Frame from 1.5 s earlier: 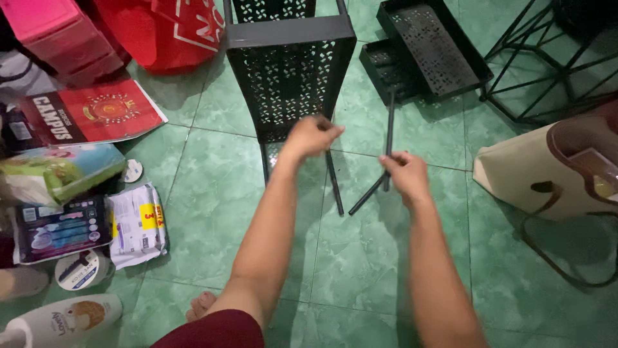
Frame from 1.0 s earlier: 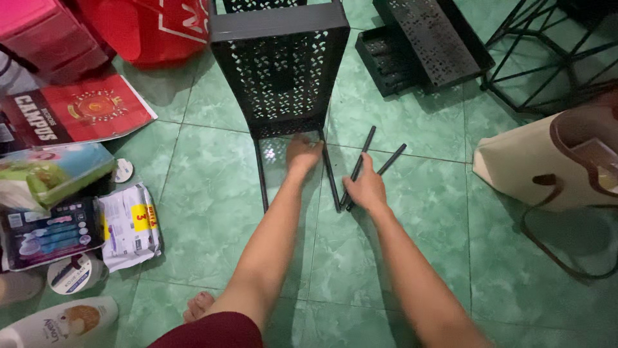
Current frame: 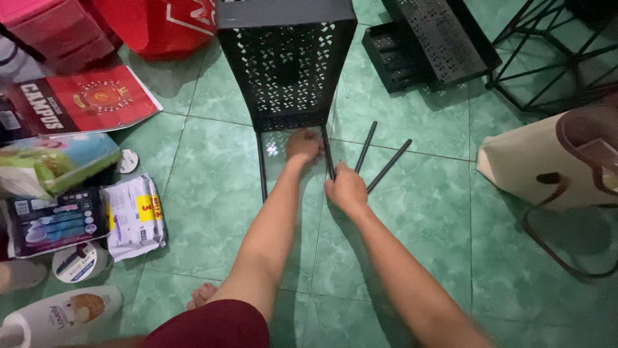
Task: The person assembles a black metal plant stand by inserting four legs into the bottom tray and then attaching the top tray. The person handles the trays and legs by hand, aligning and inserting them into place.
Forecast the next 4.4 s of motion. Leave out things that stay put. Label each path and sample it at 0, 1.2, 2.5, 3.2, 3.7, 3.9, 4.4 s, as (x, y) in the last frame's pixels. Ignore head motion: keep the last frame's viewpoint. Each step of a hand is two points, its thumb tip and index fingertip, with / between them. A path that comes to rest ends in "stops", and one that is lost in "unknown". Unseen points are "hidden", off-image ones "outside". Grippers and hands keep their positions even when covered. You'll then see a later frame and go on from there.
black tube leg: (360, 162) (354, 160) (373, 107) (382, 140) (376, 139) (398, 131) (418, 111)
left hand: (320, 134)/(320, 143) (332, 151)/(327, 140) (400, 91)/(399, 117) (381, 107)/(425, 68) (363, 84)/(423, 103) (336, 63)/(393, 92) (367, 109)/(383, 139)
right hand: (330, 181)/(338, 174) (348, 177)/(359, 169) (352, 147)/(354, 153) (354, 146)/(361, 120) (364, 142)/(367, 130) (409, 163)/(399, 161) (386, 135)/(385, 135)

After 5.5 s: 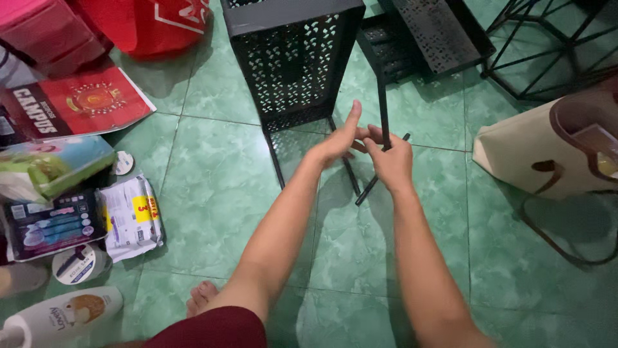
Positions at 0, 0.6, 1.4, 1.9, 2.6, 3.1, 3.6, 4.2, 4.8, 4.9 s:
black perforated tray stand with legs: (295, 68) (295, 68) (295, 68) (295, 68) (295, 68) (295, 68) (295, 68) (295, 62) (309, 65) (311, 65)
black tube leg: (383, 108) (404, 106) (409, 113) (343, 129) (335, 125) (342, 142) (311, 112) (310, 117) (315, 117) (317, 117)
left hand: (355, 105)/(380, 137) (354, 109)/(361, 121) (347, 128)/(348, 116) (361, 100)/(361, 107) (240, 42)/(271, 59) (351, 72)/(350, 95) (225, 30)/(239, 34) (253, 59)/(227, 16) (278, 54)/(263, 31) (280, 56)/(264, 32)
right hand: (366, 140)/(371, 127) (380, 131)/(383, 135) (386, 146)/(386, 138) (334, 161)/(341, 172) (360, 141)/(364, 156) (331, 153)/(330, 157) (370, 138)/(362, 143) (341, 167)/(336, 167) (352, 168)/(343, 165) (351, 168)/(342, 164)

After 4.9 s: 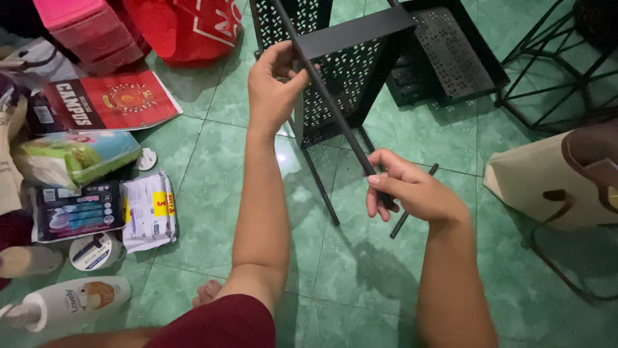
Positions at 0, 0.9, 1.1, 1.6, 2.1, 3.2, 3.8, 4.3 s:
black tube leg: (344, 128) (338, 135) (339, 130) (331, 131) (329, 129) (327, 129) (336, 138) (353, 127)
left hand: (314, 68)/(302, 46) (313, 65)/(299, 46) (315, 64)/(297, 47) (313, 59)/(297, 46) (312, 60)/(296, 47) (314, 61)/(299, 44) (312, 67)/(297, 47) (301, 27)/(315, 49)
right hand: (373, 178)/(364, 174) (358, 171)/(340, 165) (361, 160)/(342, 161) (351, 161)/(328, 162) (353, 156)/(326, 158) (350, 143)/(327, 148) (349, 170)/(350, 141) (364, 155)/(362, 143)

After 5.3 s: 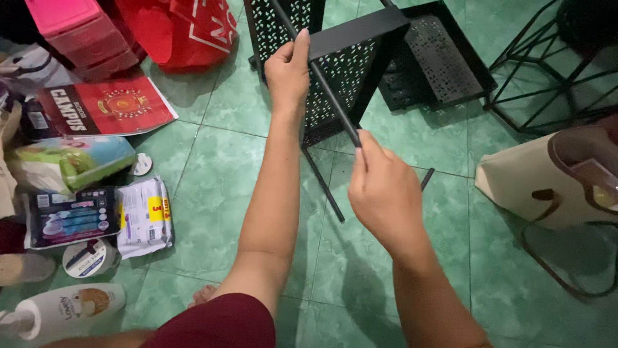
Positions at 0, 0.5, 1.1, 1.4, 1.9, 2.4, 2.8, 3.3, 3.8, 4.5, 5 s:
black perforated tray stand with legs: (342, 77) (343, 75) (345, 77) (344, 77) (343, 78) (327, 77) (313, 65) (312, 76) stops
black tube leg: (350, 129) (349, 128) (347, 121) (338, 122) (338, 123) (299, 121) (264, 100) (256, 110) stops
black tube leg: (426, 181) (426, 181) (426, 181) (426, 181) (426, 181) (426, 181) (411, 195) (422, 144) (394, 123) (409, 133) (422, 140)
left hand: (305, 34)/(313, 55) (306, 32)/(311, 58) (308, 34)/(315, 52) (303, 31)/(310, 55) (301, 33)/(308, 55) (270, 24)/(286, 36) outside (227, 49)/(237, 48) (366, 81)/(372, 81) (383, 84)/(440, 98) (396, 100)/(427, 154)
right hand: (358, 152)/(356, 136) (359, 142)/(343, 140) (361, 141)/(343, 141) (344, 121)/(352, 146) (343, 121)/(356, 144) (426, 166)/(433, 180) (404, 194)/(420, 202) (408, 154)/(402, 155) (369, 139)/(356, 128) (357, 154)/(354, 175) (368, 151)/(364, 147)

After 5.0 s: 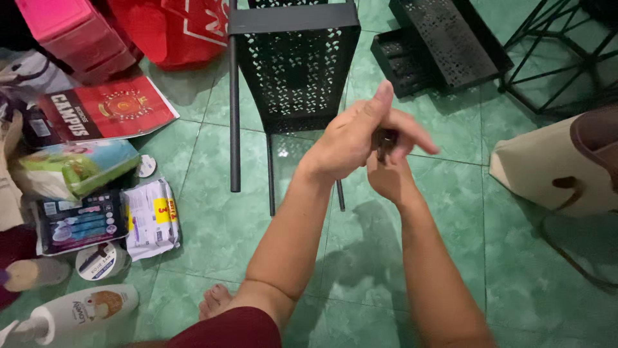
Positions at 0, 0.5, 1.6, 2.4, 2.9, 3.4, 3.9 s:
black tube leg: (384, 145) (408, 157) (406, 172) (406, 159) (382, 139) (379, 148) (417, 147)
left hand: (382, 91)/(422, 149) (388, 163)/(428, 144) (390, 181)/(400, 169) (403, 163)/(409, 150) (381, 116)/(404, 99) (386, 130)/(404, 117) (389, 126)/(395, 120)
right hand: (367, 145)/(363, 141) (368, 151)/(371, 132) (356, 158)/(357, 147) (360, 149)/(357, 147) (350, 150)/(340, 160) (348, 161)/(345, 171) (407, 145)/(399, 147)

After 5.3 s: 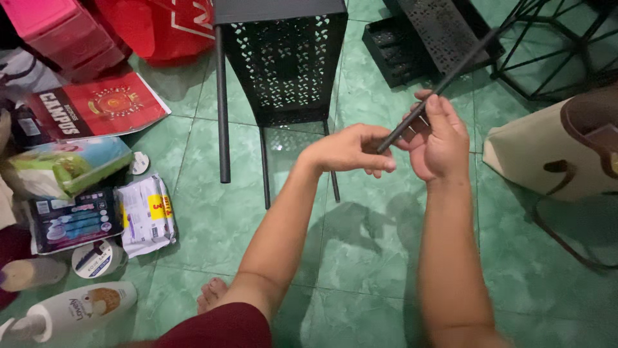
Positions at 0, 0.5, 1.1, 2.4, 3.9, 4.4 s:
black perforated tray stand with legs: (286, 62) (286, 62) (286, 62) (286, 62) (283, 57) (306, 57)
black tube leg: (222, 102) (222, 102) (222, 102) (222, 102) (213, 107) (266, 118)
black tube leg: (439, 87) (424, 115) (444, 100) (505, 67) (376, 78) (359, 145)
left hand: (392, 163)/(399, 152) (411, 137)/(402, 140) (383, 112)/(365, 128) (383, 113)/(388, 101) (222, 90)/(169, 55) (270, 131)/(279, 102)
right hand: (436, 100)/(421, 98) (443, 98)/(427, 103) (451, 95)/(444, 97) (532, 50)/(481, 27) (376, 85)/(370, 75) (348, 167)/(358, 160)

